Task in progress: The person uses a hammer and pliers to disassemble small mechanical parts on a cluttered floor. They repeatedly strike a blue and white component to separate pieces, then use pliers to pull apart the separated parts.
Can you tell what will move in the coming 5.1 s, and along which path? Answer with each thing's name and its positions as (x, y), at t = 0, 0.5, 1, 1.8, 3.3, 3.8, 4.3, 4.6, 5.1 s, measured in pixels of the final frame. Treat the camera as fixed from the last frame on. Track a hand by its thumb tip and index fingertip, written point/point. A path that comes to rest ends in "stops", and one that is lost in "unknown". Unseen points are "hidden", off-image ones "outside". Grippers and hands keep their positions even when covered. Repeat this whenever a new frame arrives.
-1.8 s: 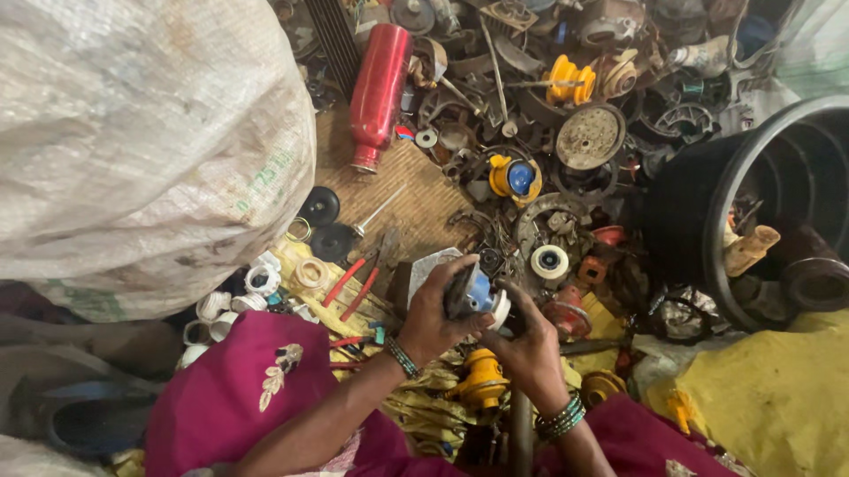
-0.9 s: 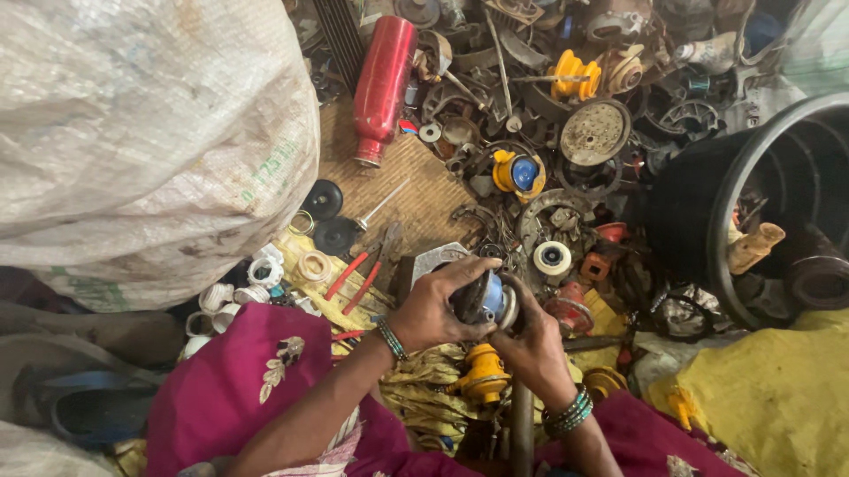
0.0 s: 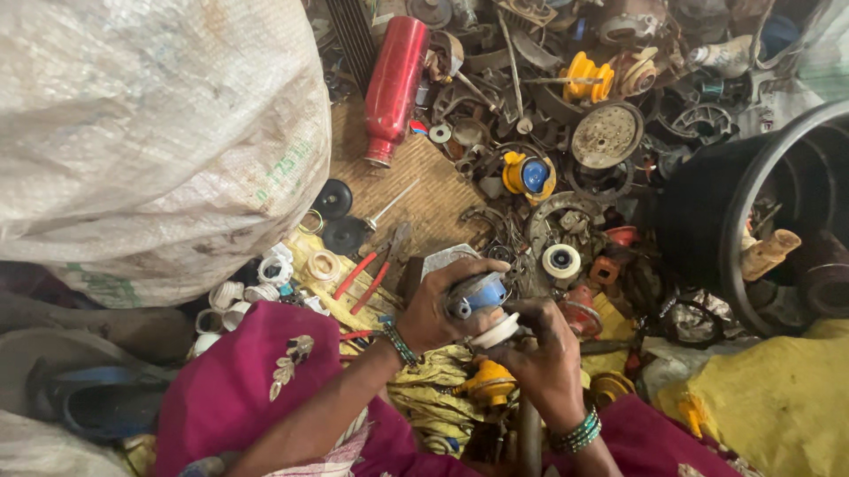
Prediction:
blue and white plastic component with black rubber rim: (483, 307) (488, 294) (487, 279) (504, 291) (454, 249) (450, 250) (452, 252) (456, 253) (463, 264)
hammer with wooden handle: (529, 424) (529, 424) (529, 424) (529, 424) (539, 365) (532, 372) (557, 385) (543, 373) (514, 376)
left hand: (494, 319)/(501, 271) (483, 330)/(501, 251) (495, 290)/(487, 254) (513, 305)/(509, 258) (445, 222)/(442, 216) (439, 226)/(443, 219) (444, 230)/(444, 222) (450, 235)/(447, 225) (463, 248)/(462, 237)
right hand: (486, 348)/(513, 308) (500, 332)/(520, 297) (514, 301)/(525, 272) (508, 311)/(512, 280) (534, 342)/(534, 345) (520, 339)/(561, 309) (548, 356)/(567, 328) (527, 331)/(559, 307) (516, 343)/(540, 318)

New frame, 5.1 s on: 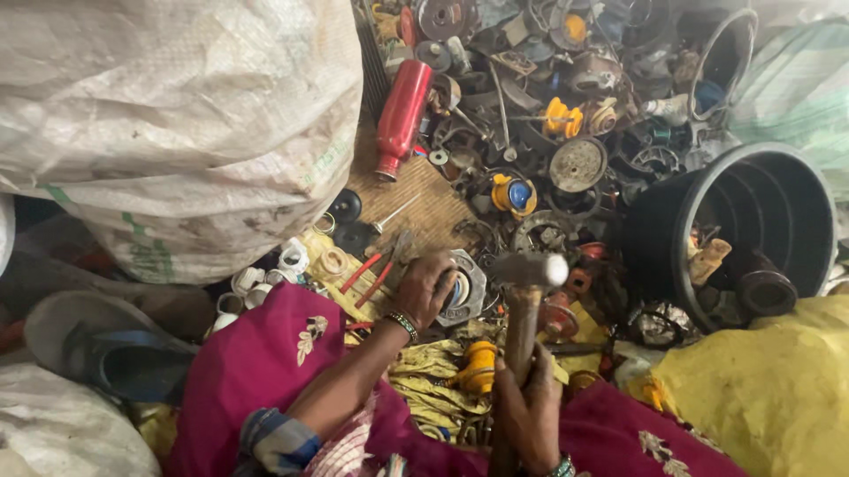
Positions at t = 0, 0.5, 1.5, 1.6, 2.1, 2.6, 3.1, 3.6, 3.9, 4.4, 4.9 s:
hammer with wooden handle: (520, 338) (494, 348) (543, 356) (589, 353) (495, 348) (753, 443) (500, 357) (513, 383) (504, 391) (521, 369) (495, 360)
left hand: (453, 273)/(452, 263) (458, 275)/(463, 259) (447, 271)/(450, 253) (442, 267)/(447, 248) (454, 281)/(464, 247) (447, 284)/(459, 251) (442, 283)/(453, 248) (435, 324)/(469, 277) (459, 304)/(448, 269) (459, 277)/(465, 268) (466, 280)/(467, 271)
right hand: (502, 360)/(524, 338) (478, 362)/(494, 344) (531, 384)/(534, 372) (564, 391)/(572, 372) (480, 363)/(481, 358) (713, 425)/(748, 393) (489, 370)/(494, 363) (505, 370)/(498, 379) (502, 377)/(495, 390) (509, 391)/(511, 387) (485, 376)/(499, 362)

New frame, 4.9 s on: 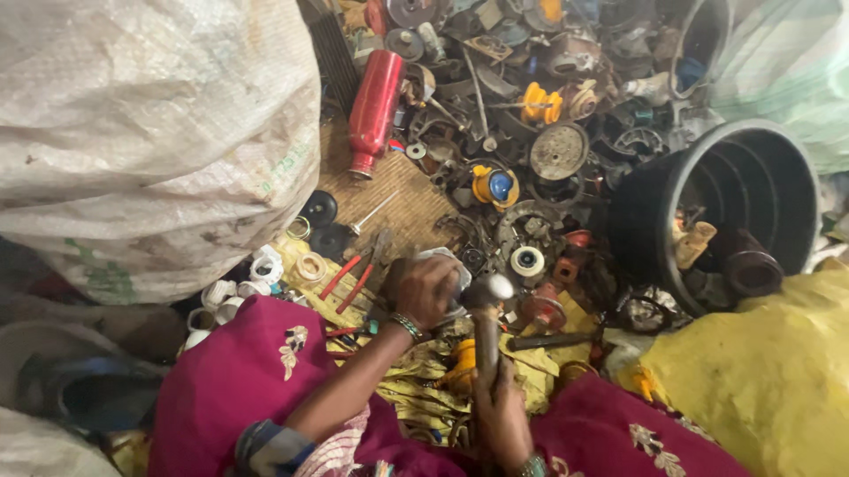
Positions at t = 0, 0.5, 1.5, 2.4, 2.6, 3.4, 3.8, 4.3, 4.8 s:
blue and white plastic component with black rubber rim: (452, 288) (451, 293) (430, 269) (443, 283) (443, 298) (449, 300) (455, 289) (451, 287) (447, 294)
hammer with wooden handle: (487, 351) (730, 384) (522, 384) (511, 395) (512, 397) (507, 398) (574, 360) (495, 361) (591, 354)
left hand: (454, 272)/(455, 262) (448, 274)/(451, 264) (411, 239)/(413, 242) (460, 297)/(443, 257) (440, 320)/(460, 268) (445, 324)/(449, 268) (445, 316)/(449, 256) (438, 308)/(441, 253) (434, 313)/(440, 259)
right hand: (479, 367)/(492, 351) (649, 402)/(663, 387) (513, 374)/(507, 380) (501, 374)/(488, 388) (500, 375)/(488, 384) (494, 383)/(483, 383) (534, 387)/(565, 357) (477, 368)/(499, 340) (538, 374)/(563, 355)

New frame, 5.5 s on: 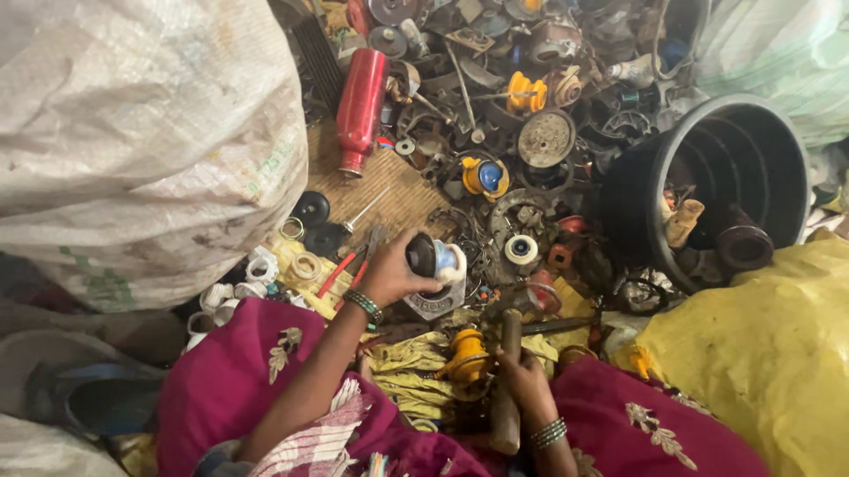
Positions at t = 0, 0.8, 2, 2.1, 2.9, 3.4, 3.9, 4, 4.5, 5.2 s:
blue and white plastic component with black rubber rim: (435, 258) (487, 300) (474, 299) (478, 300) (478, 303) (474, 297) (470, 319) (479, 307) (447, 282) (435, 279)
left hand: (441, 287)/(425, 235) (469, 301)/(471, 279) (465, 302)/(465, 259) (459, 286)/(465, 258) (470, 295)/(468, 265) (452, 279)/(462, 264) (467, 288)/(456, 259) (477, 307)/(462, 262) (447, 299)/(440, 258) (427, 303)/(426, 257)
right hand: (498, 349)/(499, 356) (486, 322)/(502, 276) (489, 318)/(489, 298) (502, 311)/(489, 303) (494, 319)/(481, 318) (508, 303)/(474, 305) (496, 305)/(473, 300) (503, 312)/(488, 299) (523, 323)/(518, 308) (502, 337)/(496, 347)

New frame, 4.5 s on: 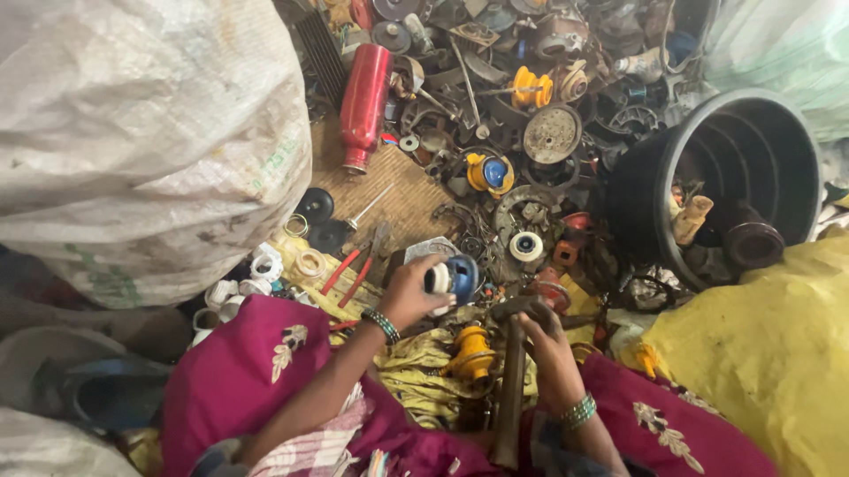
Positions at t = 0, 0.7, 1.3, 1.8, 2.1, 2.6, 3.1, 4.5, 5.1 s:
blue and white plastic component with black rubber rim: (452, 280) (440, 276) (444, 275) (448, 271) (449, 270) (450, 274) (447, 274) (461, 290) (459, 296)
hammer with wooden handle: (512, 372) (516, 362) (517, 342) (555, 359) (476, 337) (556, 339) (554, 319) (508, 360) (508, 360)
left hand: (453, 297)/(445, 256) (432, 301)/(431, 255) (433, 301)/(433, 261) (441, 297)/(439, 255) (438, 296)/(438, 259) (439, 300)/(435, 265) (437, 297)/(435, 256) (447, 261)/(460, 261) (441, 262)/(450, 262)
right hand: (530, 321)/(525, 305) (508, 335)/(502, 345) (502, 362)/(528, 334) (562, 355)/(592, 329) (488, 347)/(508, 312) (544, 342)/(577, 322) (558, 340)/(579, 311) (483, 307)/(490, 282) (485, 312)/(487, 287)

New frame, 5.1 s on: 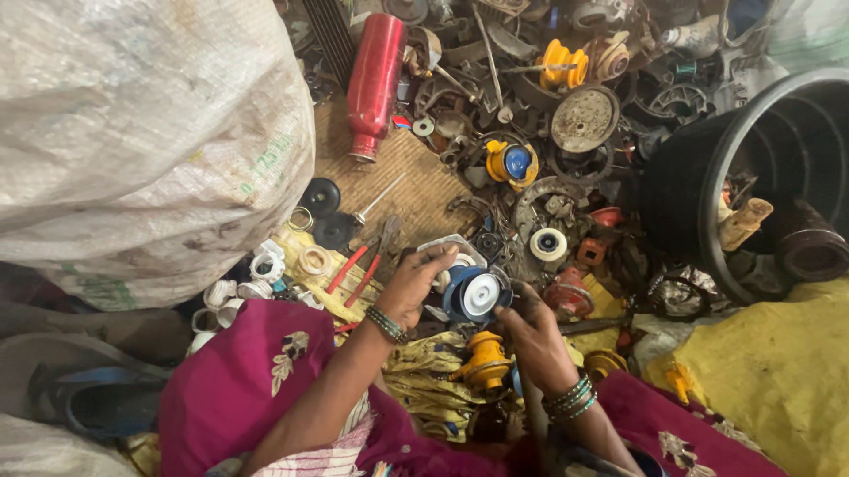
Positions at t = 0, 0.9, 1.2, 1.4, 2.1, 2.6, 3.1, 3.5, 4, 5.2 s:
blue and white plastic component with black rubber rim: (472, 290) (472, 292) (475, 292) (476, 291) (469, 290) (459, 290) (451, 291) (452, 293) (457, 289) (452, 286)
left hand: (454, 255)/(464, 254) (469, 264)/(475, 266) (483, 275)/(480, 275) (482, 275)/(477, 274) (465, 260)/(473, 252) (432, 240)/(455, 245) (437, 230)/(454, 242) (440, 236)/(461, 248) (451, 254)/(469, 259) (443, 243)/(463, 249)
right hand: (499, 308)/(503, 281) (465, 321)/(497, 270) (486, 313)/(501, 273) (484, 312)/(503, 276) (498, 303)/(508, 283) (475, 316)/(482, 296) (470, 328)/(479, 298) (465, 335)/(473, 311) (480, 322)/(492, 300) (484, 327)/(492, 308)

